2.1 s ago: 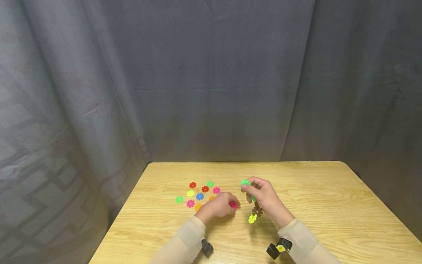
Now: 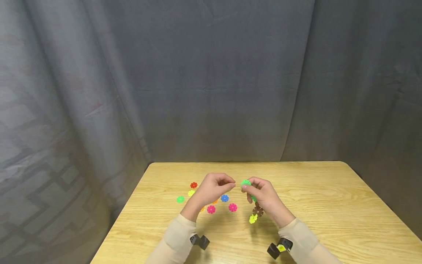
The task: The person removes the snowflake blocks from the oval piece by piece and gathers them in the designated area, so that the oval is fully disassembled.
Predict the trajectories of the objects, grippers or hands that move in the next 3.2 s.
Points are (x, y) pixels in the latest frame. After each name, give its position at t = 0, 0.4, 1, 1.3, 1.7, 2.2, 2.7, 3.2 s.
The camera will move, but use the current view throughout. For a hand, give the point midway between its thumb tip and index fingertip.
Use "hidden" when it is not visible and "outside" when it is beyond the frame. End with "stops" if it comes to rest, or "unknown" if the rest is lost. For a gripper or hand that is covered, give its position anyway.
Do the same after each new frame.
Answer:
green snowflake block: (246, 183) (246, 183) (245, 185) (244, 186) (240, 184) (237, 180) stops
green snowflake block: (255, 199) (254, 199) (253, 200) (252, 202) (254, 190) (253, 183) stops
yellow snowflake block: (253, 219) (253, 219) (252, 220) (252, 221) (253, 214) (257, 203) stops

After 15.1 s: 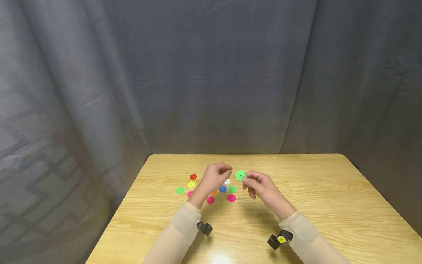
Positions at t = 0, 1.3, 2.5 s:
left hand: (235, 172) (243, 180) (240, 182)

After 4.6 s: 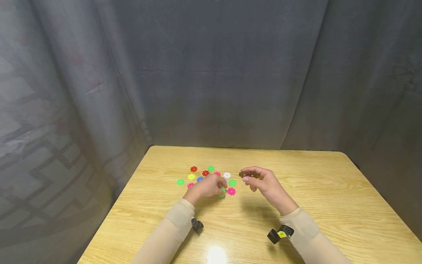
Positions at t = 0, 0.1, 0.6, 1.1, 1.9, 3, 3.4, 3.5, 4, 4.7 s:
brown snowflake block: (253, 175) (253, 175) (253, 176) (253, 176) hidden (244, 176) (245, 176) (245, 176) (245, 175) hidden
left hand: (228, 195) (228, 195) (227, 191) (242, 181) (246, 181) (243, 180) stops

